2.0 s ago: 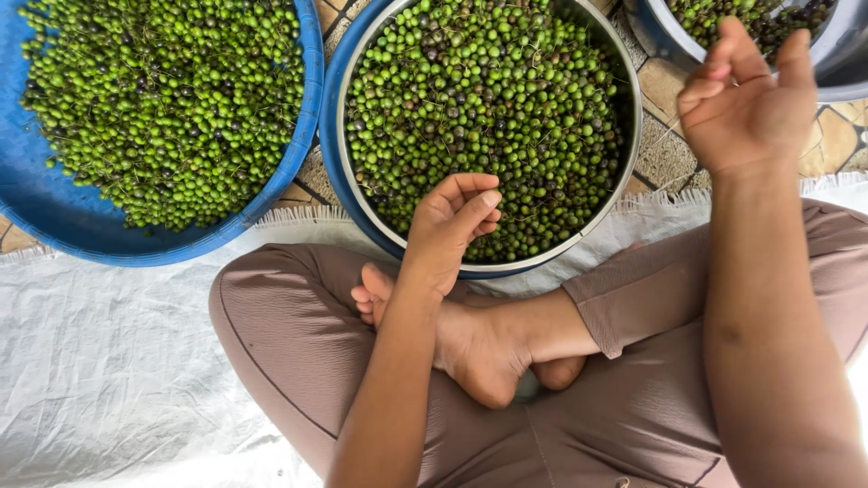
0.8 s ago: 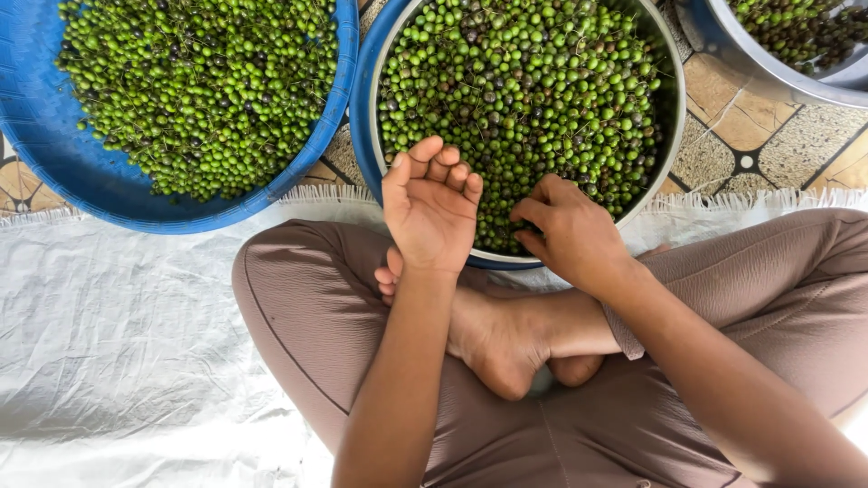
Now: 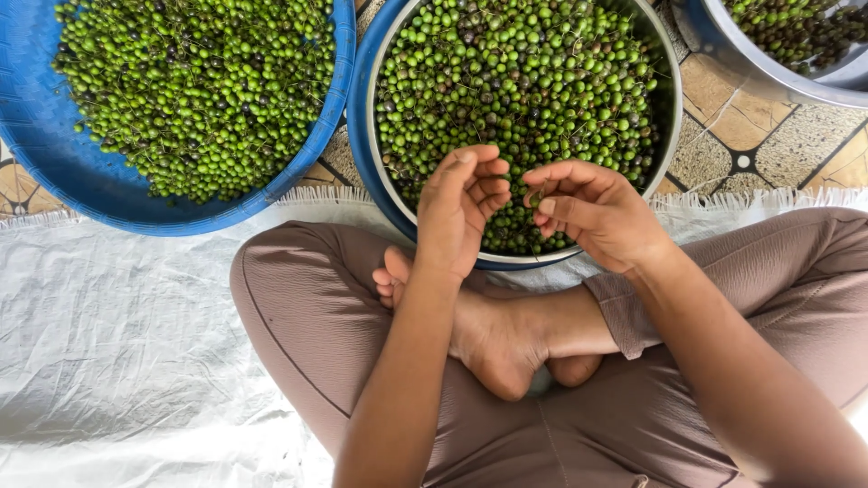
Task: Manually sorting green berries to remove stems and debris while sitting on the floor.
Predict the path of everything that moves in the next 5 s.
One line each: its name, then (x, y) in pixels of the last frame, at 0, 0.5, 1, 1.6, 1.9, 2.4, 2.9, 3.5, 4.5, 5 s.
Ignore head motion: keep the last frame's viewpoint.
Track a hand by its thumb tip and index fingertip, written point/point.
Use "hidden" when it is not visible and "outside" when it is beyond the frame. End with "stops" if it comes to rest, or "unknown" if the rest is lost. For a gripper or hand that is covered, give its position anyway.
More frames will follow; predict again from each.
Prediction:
green berry: (534, 199) (536, 185) (488, 200) (448, 178) (449, 178) (457, 181) stops
dark berry: hidden hidden hidden hidden hidden hidden hidden (518, 187) (627, 112) hidden
left hand: (466, 157)/(493, 148) (518, 182)/(532, 175) (493, 168)/(522, 163) (385, 155)/(446, 115) (384, 155)/(444, 117) (399, 152)/(459, 122) (391, 157)/(446, 125) (394, 154)/(451, 123) stops
right hand: (541, 206)/(531, 179) (553, 185)/(547, 174) (580, 173)/(556, 163) (500, 239)/(513, 219) (499, 234)/(510, 224) (525, 207)/(511, 204) (512, 192)/(512, 174) (523, 194)/(519, 189) (632, 123)/(621, 105) outside

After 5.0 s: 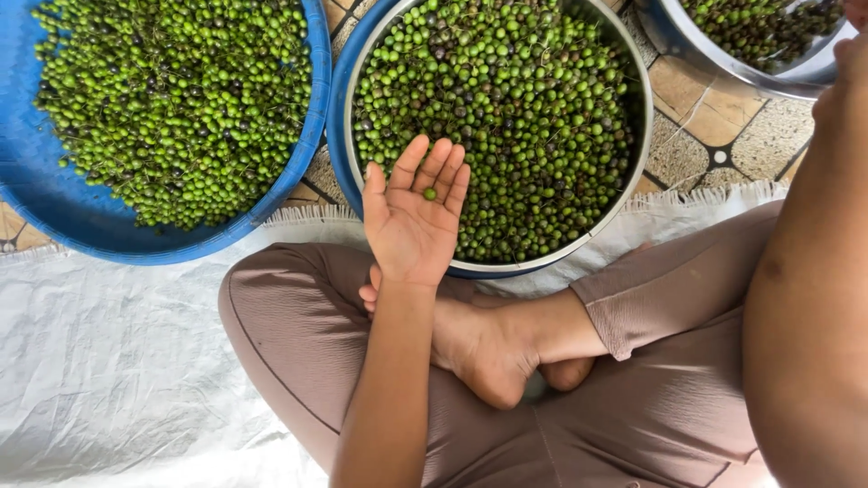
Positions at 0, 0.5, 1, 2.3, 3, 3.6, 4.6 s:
green berry: (430, 194) (412, 187) (405, 186) (447, 197) (433, 200) (435, 200) hidden
green berry: hidden hidden hidden (465, 191) (442, 196) (442, 194) hidden
left hand: (370, 171)/(423, 141) (347, 172)/(396, 136) (344, 172)/(388, 136) (422, 155)/(471, 143) (421, 163)/(463, 151) (421, 163)/(462, 152) (469, 177)/(495, 170)
right hand: (856, 0)/(849, 8) (538, 159)/(533, 139) (488, 212)/(486, 201) (529, 200)/(522, 191) (525, 223)/(522, 214) (514, 248)/(511, 228) (536, 190)/(527, 182)

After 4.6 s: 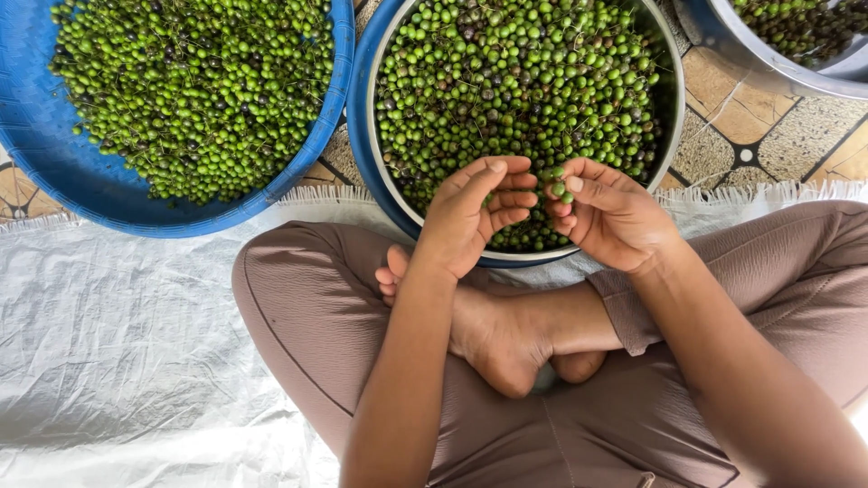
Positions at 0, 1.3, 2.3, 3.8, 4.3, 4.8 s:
small cluster of green berries: (556, 184) (523, 205) (478, 174) (481, 176) (491, 184) (492, 184)
left hand: (498, 166)/(525, 161) (513, 167)/(545, 168) (449, 147)/(497, 135) (458, 148)/(501, 140) (482, 159)/(514, 148) (481, 158)/(513, 147)
right hand: (567, 183)/(557, 175) (553, 199)/(553, 185) (543, 230)/(558, 222) (562, 194)/(561, 194) (562, 190)/(549, 161) (560, 185)/(547, 171)

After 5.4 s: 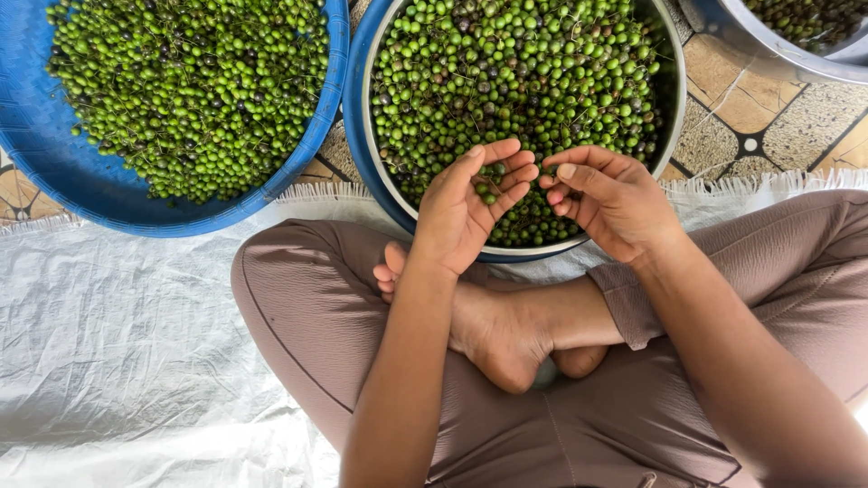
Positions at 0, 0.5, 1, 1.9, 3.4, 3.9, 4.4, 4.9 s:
small cluster of green berries: (490, 178) (509, 194) (460, 173) hidden hidden hidden hidden hidden
green berry: hidden hidden hidden hidden hidden hidden (514, 190) (496, 181)
left hand: (478, 151)/(513, 141) (498, 158)/(538, 159) (431, 138)/(480, 126) (110, 186)/(153, 123) (312, 166)/(367, 120) (361, 144)/(406, 105) (420, 139)/(457, 114) (457, 146)/(510, 138)
right hand: (559, 171)/(546, 160) (546, 178)/(544, 166) (574, 157)/(563, 156) (692, 77)/(684, 66) (552, 210)/(543, 207) (469, 199)/(469, 174) (528, 173)/(519, 174) (529, 171)/(518, 137)

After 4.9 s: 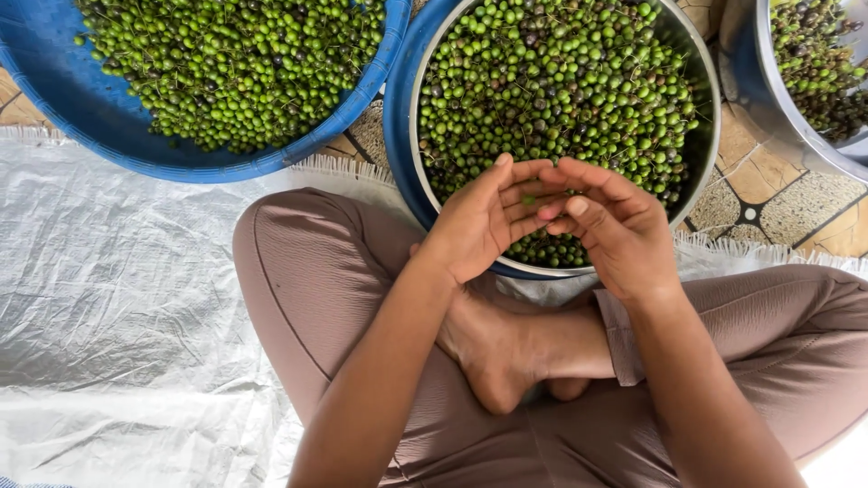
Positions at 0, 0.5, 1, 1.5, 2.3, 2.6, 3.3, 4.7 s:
green berry: (529, 201) (467, 179) (499, 194) (504, 195) hidden hidden hidden hidden
green berry: hidden hidden (542, 206) (513, 195) hidden hidden hidden hidden
green berry with stem: hidden hidden hidden hidden hidden hidden (547, 199) (500, 176)
left hand: (503, 158)/(549, 162) (440, 145)/(487, 134) (506, 165)/(533, 161) (499, 153)/(538, 159) (462, 146)/(505, 144) (462, 144)/(506, 144) (545, 205)/(552, 188) (485, 162)/(515, 152)
right hand: (567, 199)/(562, 164) (525, 225)/(527, 205) (554, 204)/(551, 198) (583, 182)/(580, 166) (566, 181)/(566, 163) (567, 174)/(569, 169) (556, 204)/(560, 190) (562, 191)/(560, 179)

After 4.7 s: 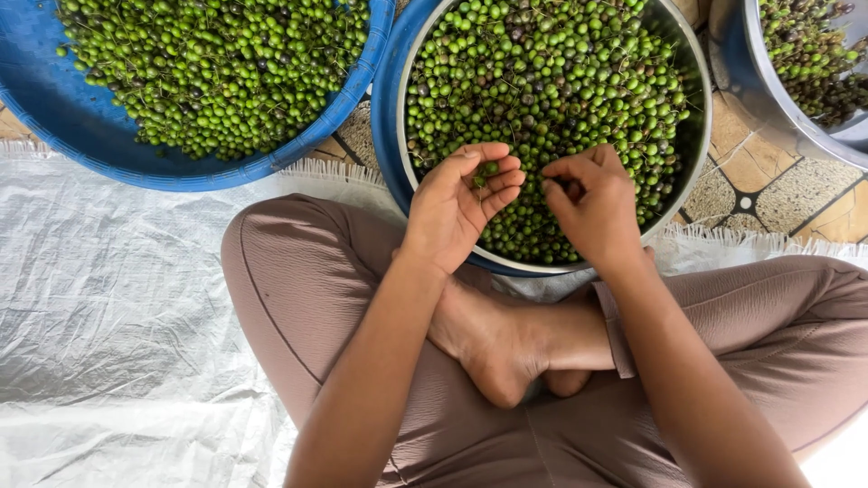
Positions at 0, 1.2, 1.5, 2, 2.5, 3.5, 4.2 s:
green berry with stem: (488, 169) (488, 167) (460, 153) (462, 154) (468, 156) (457, 163) (460, 164)
green berry: hidden hidden hidden hidden (540, 191) (474, 149) (477, 151)
left hand: (473, 156)/(503, 145) (470, 150)/(503, 144) (431, 138)/(468, 130) (427, 138)/(468, 130) (435, 138)/(477, 132) (436, 133)/(481, 124) (439, 133)/(485, 125)
right hand: (553, 183)/(550, 171) (545, 192)/(543, 175) (510, 217)/(507, 205) (498, 216)/(501, 201) (547, 200)/(528, 179) (503, 229)/(495, 219) (578, 210)/(561, 212)

